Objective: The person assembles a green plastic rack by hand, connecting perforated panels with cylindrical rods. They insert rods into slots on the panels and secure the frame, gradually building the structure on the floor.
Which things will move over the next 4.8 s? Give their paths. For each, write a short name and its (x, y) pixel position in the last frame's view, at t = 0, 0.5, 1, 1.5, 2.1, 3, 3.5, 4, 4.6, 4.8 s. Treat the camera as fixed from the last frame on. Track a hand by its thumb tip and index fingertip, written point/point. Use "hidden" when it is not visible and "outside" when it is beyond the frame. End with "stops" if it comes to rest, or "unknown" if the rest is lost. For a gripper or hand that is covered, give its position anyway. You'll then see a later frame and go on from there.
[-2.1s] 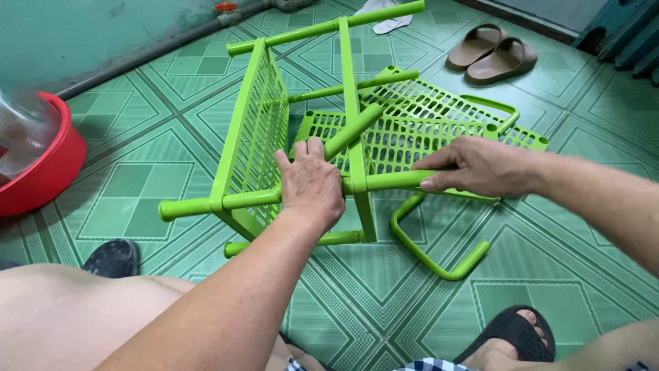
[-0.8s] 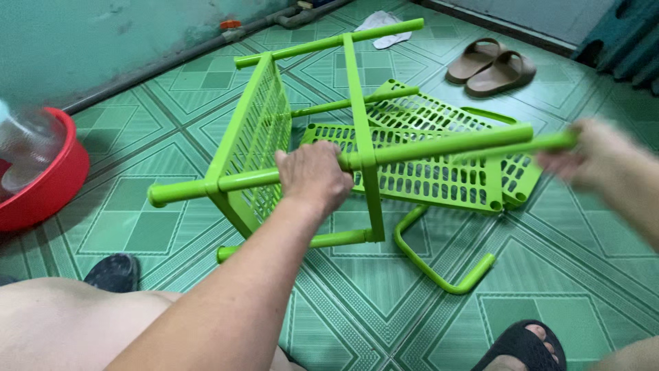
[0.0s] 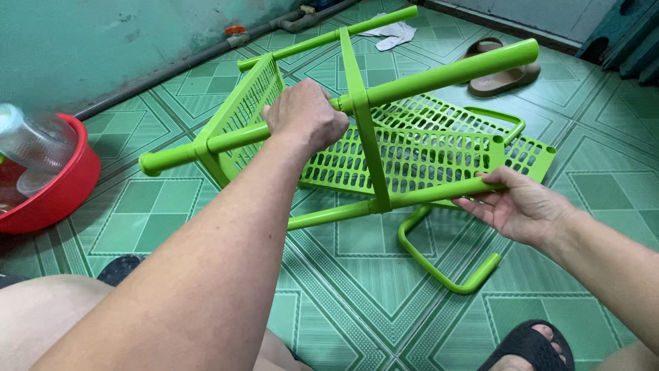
green plastic rack frame: (309, 129) (309, 128) (297, 130) (287, 126) (284, 117) (286, 122) (301, 135) (307, 144) (317, 151) (316, 151)
green perforated shelf panel: (404, 165) (404, 165) (404, 165) (404, 165) (425, 128) (519, 72) (523, 54) (507, 99) (480, 116) (482, 119)
green plastic rod: (453, 73) (453, 89) (410, 124) (357, 79) (351, 68) (395, 87) (422, 144) (429, 184) (440, 220) (438, 220)
green plastic rod: (448, 191) (436, 201) (409, 216) (417, 166) (419, 159) (424, 181) (424, 216) (420, 234) (417, 247) (416, 246)
left hand: (326, 122)/(330, 125) (333, 128)/(327, 130) (301, 163)/(298, 147) (280, 141)/(274, 134) (277, 140)/(274, 133) (299, 156)/(285, 129) (319, 182)/(320, 169) (327, 210)/(332, 206) (336, 242)/(331, 227) (336, 239)/(334, 229)
right hand: (484, 173)/(478, 179) (469, 183)/(462, 190) (479, 220)/(476, 221) (499, 195)/(499, 200) (504, 145)/(493, 147) (608, 153)/(588, 159) (615, 169)/(589, 170) (605, 188)/(577, 182) (554, 199)/(527, 195) (557, 206)/(535, 195)

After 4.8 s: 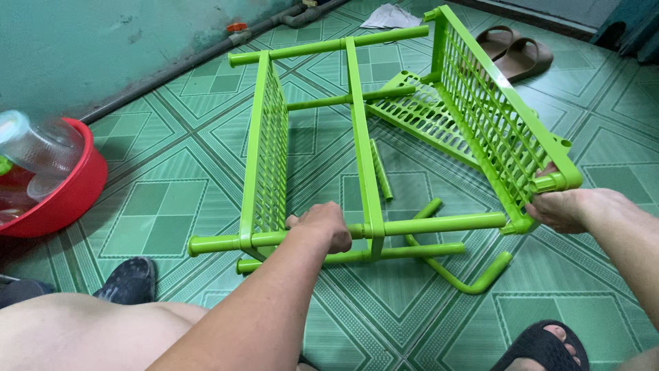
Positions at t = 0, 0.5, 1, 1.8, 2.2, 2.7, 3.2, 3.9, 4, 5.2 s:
green plastic rack frame: (317, 155) (318, 154) (318, 154) (318, 155) (325, 155) (325, 156) (319, 154) (317, 155) (320, 155) (303, 157)
green perforated shelf panel: (489, 122) (483, 129) (480, 132) (481, 134) (493, 131) (504, 129) (504, 129) (505, 128) (505, 129) (473, 142)
green plastic rod: (445, 224) (445, 223) (445, 224) (447, 224) (450, 224) (451, 223) (443, 209) (442, 210) (442, 211) (402, 232)
green plastic rod: (422, 250) (423, 251) (422, 251) (422, 252) (467, 246) (457, 247) (432, 247) (427, 248) (429, 248) (407, 259)
left hand: (339, 245)/(337, 233) (336, 245)/(339, 236) (336, 245)/(339, 235) (378, 228)/(369, 177) (453, 253)/(458, 215) (433, 247)/(450, 220) (451, 221)/(445, 206) (454, 220)/(443, 206) (454, 221)/(442, 206) (444, 255)/(428, 230)
right hand: (572, 206)/(548, 195) (557, 224)/(520, 218) (536, 227)/(500, 229) (529, 224)/(505, 239) (530, 215)/(516, 216) (512, 210)/(508, 215) (517, 191)/(519, 196) (513, 182)/(521, 183) (511, 184)/(511, 190) (482, 212)/(490, 188)

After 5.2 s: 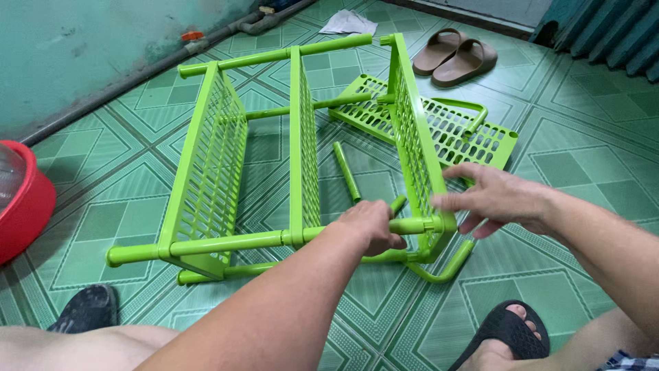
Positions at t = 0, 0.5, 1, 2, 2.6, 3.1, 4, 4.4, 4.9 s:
green plastic rack frame: (263, 163) (255, 160) (247, 149) (259, 165) stops
green perforated shelf panel: (415, 139) (408, 132) (410, 128) (421, 124) (435, 123) (438, 123) stops
green plastic rod: (366, 230) (353, 213) (352, 181) (349, 155) (376, 174) (381, 163) (383, 159) (391, 165) (391, 158)
green plastic rod: (373, 257) (364, 256) (359, 249) (358, 281) stops
left hand: (407, 248)/(391, 226) (394, 234)/(381, 218) (389, 190)/(380, 187) (397, 168)/(391, 157) (427, 198)/(409, 190) (429, 176)/(432, 168) (426, 174)/(424, 168) (432, 178)/(435, 169) (431, 171)/(436, 168)
right hand: (437, 205)/(445, 181) (430, 227)/(427, 202) (436, 192)/(434, 175) (439, 180)/(436, 162) (463, 193)/(460, 177) (464, 195)/(469, 183) (471, 188)/(470, 175) (472, 195)/(475, 184) (470, 197)/(475, 184)

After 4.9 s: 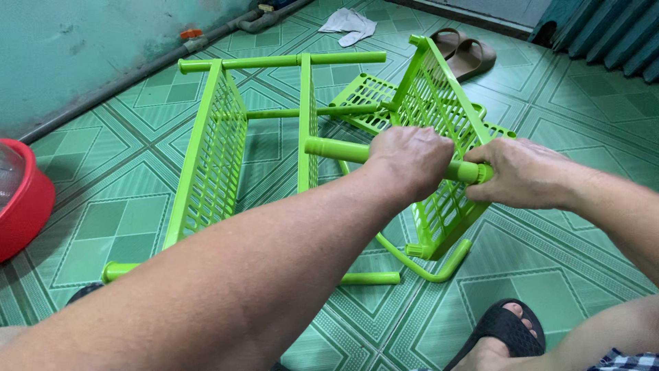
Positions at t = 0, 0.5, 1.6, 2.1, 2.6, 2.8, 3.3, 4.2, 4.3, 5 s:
green plastic rack frame: (261, 162) (261, 162) (261, 162) (261, 162) (261, 162) (261, 162) (265, 175) (277, 180) (277, 176) (272, 173)
green perforated shelf panel: (438, 122) (433, 131) (436, 147) (427, 148) (432, 146) (424, 151) (437, 152) (448, 136) stops
green plastic rod: (389, 159) (384, 172) (404, 224) (393, 242) (392, 247) (389, 257) (389, 244) (430, 208) (429, 204) (424, 205)
green plastic rod: (360, 278) (360, 278) (360, 278) (360, 278) (360, 278) (360, 278) (379, 272) (413, 266) (412, 264) (408, 261)
left hand: (428, 171)/(433, 169) (420, 186)/(423, 175) (378, 240)/(372, 227) (351, 266)/(347, 247) (327, 256)/(326, 231) (274, 284)/(275, 262) (310, 277)/(306, 262) (347, 260)/(337, 249) (343, 252)/(336, 241) (319, 237)/(317, 238)
right hand: (466, 197)/(471, 185) (463, 203)/(464, 188) (476, 248)/(471, 221) (468, 264)/(456, 236) (389, 265)/(367, 234) (401, 271)/(379, 247) (401, 262)/(377, 235) (407, 236)/(418, 223) (405, 231)/(417, 219) (403, 230)/(410, 220)

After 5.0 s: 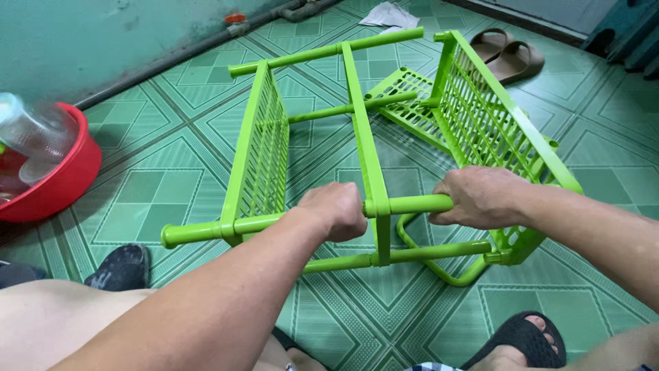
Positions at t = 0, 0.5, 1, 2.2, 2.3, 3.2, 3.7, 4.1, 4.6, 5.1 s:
green plastic rack frame: (314, 153) (324, 144) (319, 148) (310, 132) (312, 131) (307, 148) (290, 145) (286, 86) (285, 77) (287, 68)
green perforated shelf panel: (489, 132) (484, 122) (477, 143) (480, 129) (482, 130) (473, 137) (471, 147) (511, 77) (510, 62) (512, 53)
green plastic rod: (458, 202) (443, 209) (437, 234) (418, 181) (420, 181) (413, 195) (390, 163) outside outside outside
green plastic rod: (440, 251) (431, 247) (415, 255) (421, 245) (419, 244) (420, 243) (397, 250) (422, 158) (425, 140) (422, 130)
left hand: (349, 222)/(346, 223) (345, 229)/(340, 218) (403, 218)/(400, 208) (452, 191)/(449, 186) (455, 193)/(450, 187) (432, 268)/(440, 250) (396, 259)/(388, 248) (409, 167)/(401, 169) (414, 154)/(409, 150) (489, 153)/(468, 127)
right hand: (434, 224)/(441, 216) (430, 179)/(431, 156) (488, 193)/(492, 187) (495, 136)/(478, 145) (495, 134)/(481, 143) (480, 142)/(469, 150) (477, 117)/(466, 134) outside/(545, 6) (584, 85)/(547, 104) (544, 105)/(519, 112)

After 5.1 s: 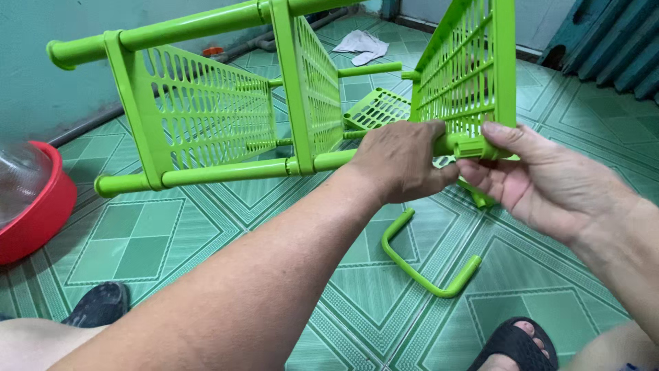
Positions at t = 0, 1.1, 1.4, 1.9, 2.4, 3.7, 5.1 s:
green plastic rod: (324, 3) (316, 8) (310, 9) hidden hidden hidden hidden
left hand: (451, 172)/(431, 148) (476, 147)/(445, 175) (477, 147)/(438, 173) (477, 147)/(437, 172) (457, 170)/(435, 168) (529, 139)/(444, 161) (521, 131)/(463, 150)
right hand: (494, 126)/(475, 133) (488, 136)/(476, 137) (487, 135)/(476, 135) (490, 132)/(478, 131) (490, 129)/(477, 128) (494, 120)/(448, 110) (494, 124)/(456, 117)

